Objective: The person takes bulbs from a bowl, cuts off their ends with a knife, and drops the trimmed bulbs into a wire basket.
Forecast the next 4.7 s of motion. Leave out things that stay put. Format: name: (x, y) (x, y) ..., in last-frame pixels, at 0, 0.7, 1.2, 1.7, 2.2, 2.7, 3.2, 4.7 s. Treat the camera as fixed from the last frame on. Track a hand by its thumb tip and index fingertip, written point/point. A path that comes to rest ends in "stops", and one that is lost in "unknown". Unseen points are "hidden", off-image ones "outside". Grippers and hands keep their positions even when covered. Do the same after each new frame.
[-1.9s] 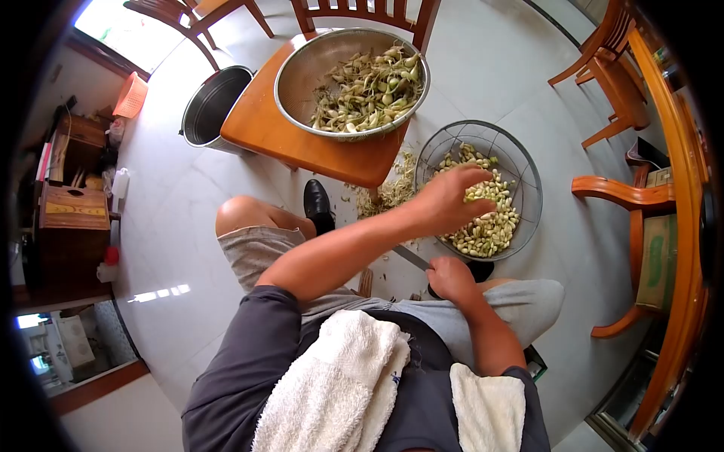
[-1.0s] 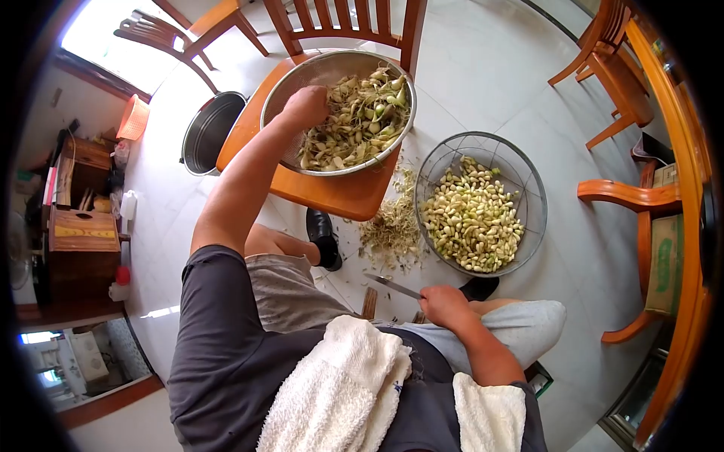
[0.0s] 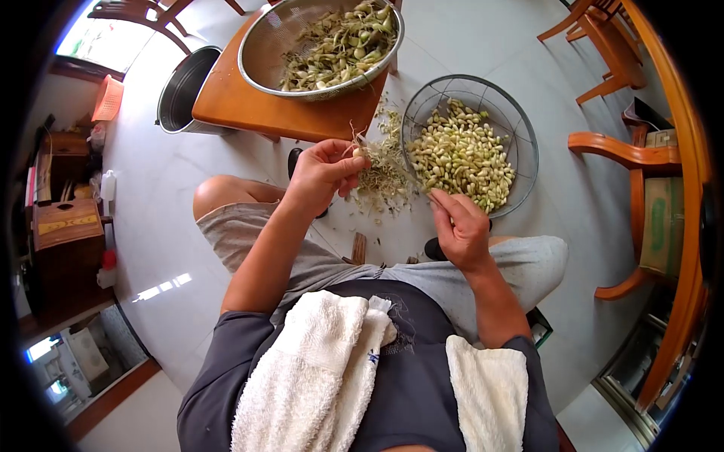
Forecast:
large kitchen knife: (416, 190) (392, 192) (391, 195) (391, 196) (411, 192) (389, 197) (409, 194) (398, 200)
small pale bulb: (360, 155) hidden hidden hidden (362, 190) (366, 201) (368, 193) (362, 183)
left hand: (361, 160)/(359, 151) (374, 184)/(375, 175) (375, 184)/(376, 177) (374, 190)/(375, 193) (353, 191)/(366, 183) (363, 190)/(371, 184) (359, 193)/(367, 187) (361, 185)/(357, 181)
right hand: (438, 210)/(436, 193) (428, 213)/(424, 194) (423, 213)/(422, 196) (423, 215)/(421, 197) (429, 213)/(434, 217) (424, 216)/(419, 200) (427, 213)/(425, 203) (422, 215)/(420, 208)

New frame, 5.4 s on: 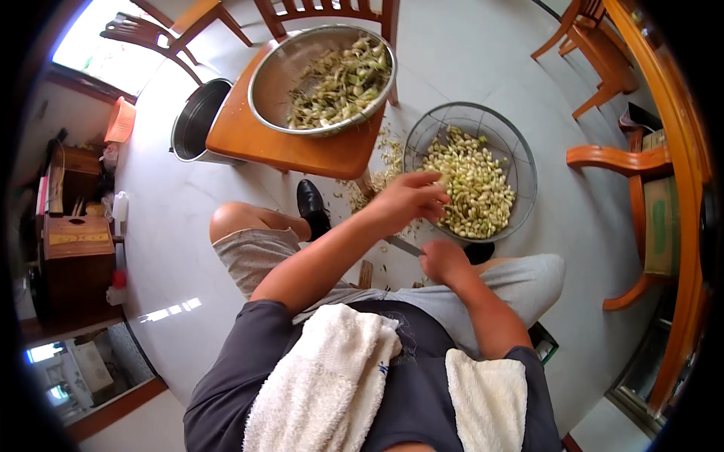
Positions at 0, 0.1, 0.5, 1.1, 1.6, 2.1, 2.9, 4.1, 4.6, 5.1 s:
large kitchen knife: (407, 247) (408, 246) (402, 246) (400, 245) (402, 231) (403, 208) (388, 222) (405, 213) (409, 208) (400, 215)
small pale bulb: hidden hidden hidden (299, 71) (288, 102) (309, 129) hidden (365, 203) (365, 196) (371, 204)
left hand: (441, 189)/(441, 179) (459, 191)/(456, 173) (306, 62)/(304, 63) (295, 74)/(292, 69) (289, 106)/(286, 100) (307, 131)/(308, 129) (368, 215)/(372, 203) (358, 204)/(361, 198) (358, 198)/(358, 195) (366, 205)/(364, 204)
right hand: (425, 259)/(427, 260) (426, 257)/(429, 258) (422, 259)/(426, 260) (420, 259)/(425, 260) (421, 245)/(424, 247) (425, 235)/(422, 226) (422, 241)/(417, 223) (427, 237)/(426, 234) (428, 237)/(427, 229) (423, 240)/(421, 230)

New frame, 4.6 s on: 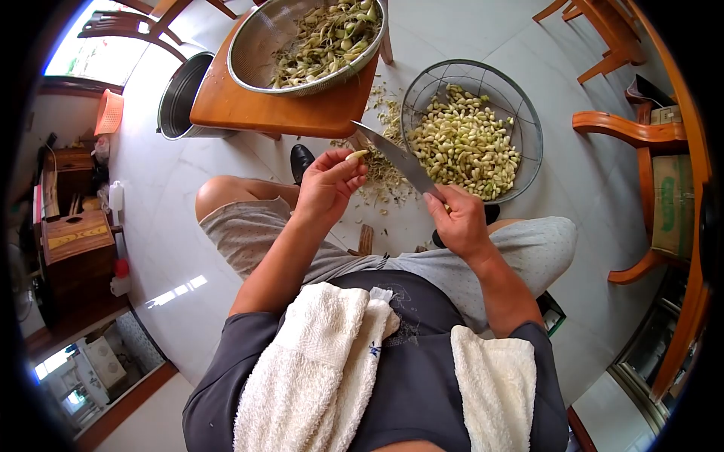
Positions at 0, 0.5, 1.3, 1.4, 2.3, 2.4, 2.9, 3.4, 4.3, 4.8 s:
large kitchen knife: (407, 166) (397, 173) (409, 207) (407, 209) (403, 207) (405, 202) (410, 162) (389, 188) (419, 164) (412, 163)
small pale bulb: hidden hidden hidden hidden hidden hidden (315, 127) (337, 142) (373, 168) (372, 155)
left hand: (350, 157)/(349, 154) (360, 164)/(356, 163) (452, 136)/(453, 117) (456, 122)/(462, 97) (289, 22)/(282, 22) (282, 17)/(277, 19) (311, 128)/(314, 124) (371, 162)/(368, 157) (369, 169)/(372, 166) (366, 154)/(366, 149)
right hand: (430, 198)/(428, 189) (424, 201)/(422, 189) (430, 220)/(434, 220) (432, 223)/(435, 223) (426, 219)/(432, 221) (428, 218)/(434, 219) (433, 194)/(429, 183) (429, 206)/(424, 185) (441, 189)/(439, 181) (434, 195)/(432, 184)

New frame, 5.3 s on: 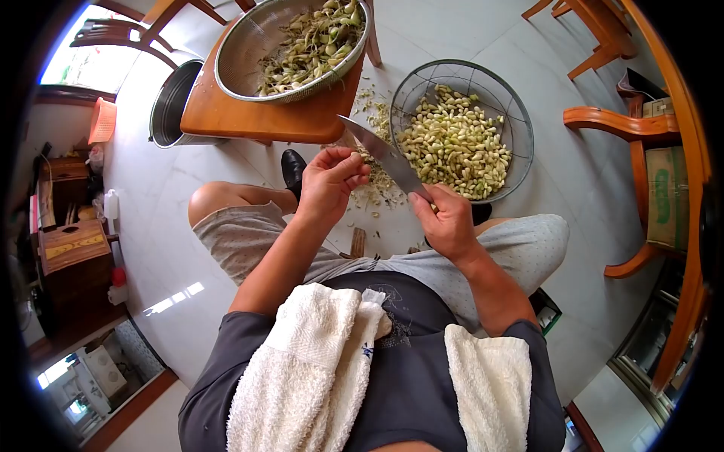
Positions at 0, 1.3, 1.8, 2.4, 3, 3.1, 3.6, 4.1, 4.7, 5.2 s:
large kitchen knife: (397, 167) (506, 132) (471, 118) (464, 129) (389, 170) (385, 176) (383, 179) (383, 174) (403, 169) (401, 168)
small pale bulb: hidden hidden hidden (269, 38) hidden hidden hidden hidden (358, 168) (360, 159)
left hand: (354, 156)/(350, 154) (398, 195)/(402, 191) (278, 35)/(276, 33) (267, 44)/(262, 38) (352, 153)/(355, 155) (363, 169)/(367, 167) (371, 174)/(375, 169) (367, 174)/(374, 175) (350, 162)/(359, 157) (351, 160)/(350, 159)
right hand: (417, 197)/(413, 187) (496, 162)/(490, 166) (469, 152)/(465, 158) (463, 164)/(459, 171) (424, 196)/(421, 174) (424, 200)/(417, 177) (420, 199)/(417, 178) (417, 198)/(415, 181) (424, 196)/(424, 194) (423, 197)/(422, 186)

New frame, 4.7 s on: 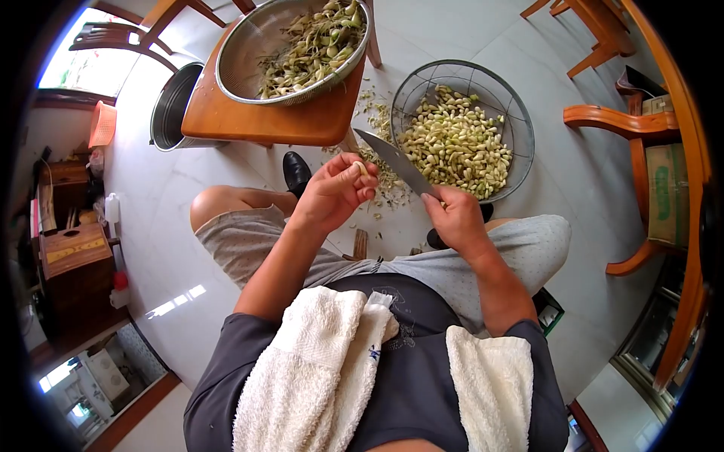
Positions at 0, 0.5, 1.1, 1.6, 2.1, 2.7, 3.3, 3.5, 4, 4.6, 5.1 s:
large kitchen knife: (406, 171) (404, 169) (389, 179) (406, 185) (417, 191) (403, 213) (395, 215) (397, 215) (394, 177) (383, 189) (377, 190)
small pale bulb: (361, 169) (363, 161) (362, 165) (361, 168) (375, 146) hidden hidden hidden hidden hidden hidden
left hand: (354, 164)/(362, 158) (354, 162)/(353, 161) (359, 165)/(354, 164) (358, 170)/(354, 167) (365, 143)/(370, 144) (321, 24)/(323, 28) (297, 30)/(296, 23) (279, 35)/(279, 29) (244, 76)/(257, 70) (357, 203)/(364, 166) (357, 183)/(361, 171)
right hand: (427, 197)/(427, 195) (426, 198)/(425, 187) (422, 202)/(419, 188) (428, 206)/(429, 201) (438, 208)/(439, 212) (426, 226)/(429, 227) (419, 227)/(423, 228) (421, 227)/(424, 230) (425, 203)/(422, 195) (422, 209)/(416, 189) (416, 208)/(412, 188)

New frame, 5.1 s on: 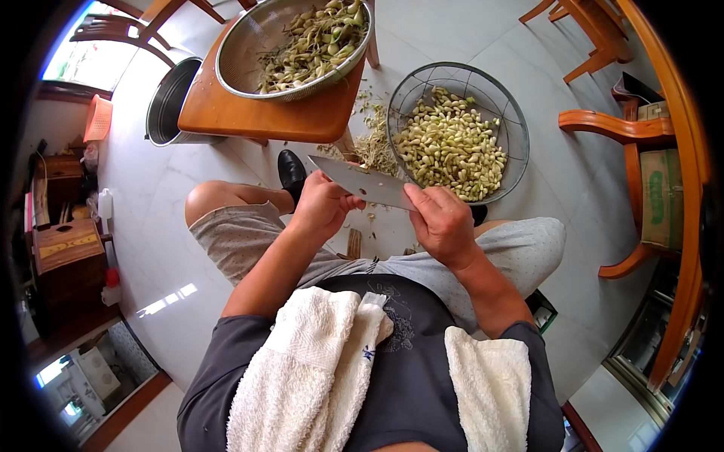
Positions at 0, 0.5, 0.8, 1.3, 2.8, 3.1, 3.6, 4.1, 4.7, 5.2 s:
large kitchen knife: (376, 188) (376, 189) (401, 192) (393, 173) (400, 185) (404, 172) (486, 135) (472, 132) (459, 138) (397, 172)
small pale bulb: hidden hidden (353, 183) (346, 176) (344, 171) (353, 170) hidden hidden hidden hidden
small pale bulb: hidden hidden hidden hidden hidden hidden hidden hidden (292, 9) (353, 157)
left hand: (355, 180)/(359, 168) (356, 187)/(358, 177) (350, 187)/(353, 180) (339, 177)/(348, 162) (346, 175)/(347, 162) (353, 177)/(356, 163) (430, 155)/(421, 131) (303, 17)/(300, 18) (294, 11)/(288, 9) (365, 153)/(355, 152)
right hand: (413, 206)/(410, 186) (411, 207)/(408, 188) (421, 209)/(423, 208) (416, 200)/(415, 195) (415, 207)/(424, 213) (419, 199)/(422, 203) (479, 166)/(473, 170) (471, 166)/(467, 175) (461, 172)/(459, 178) (430, 202)/(426, 180)

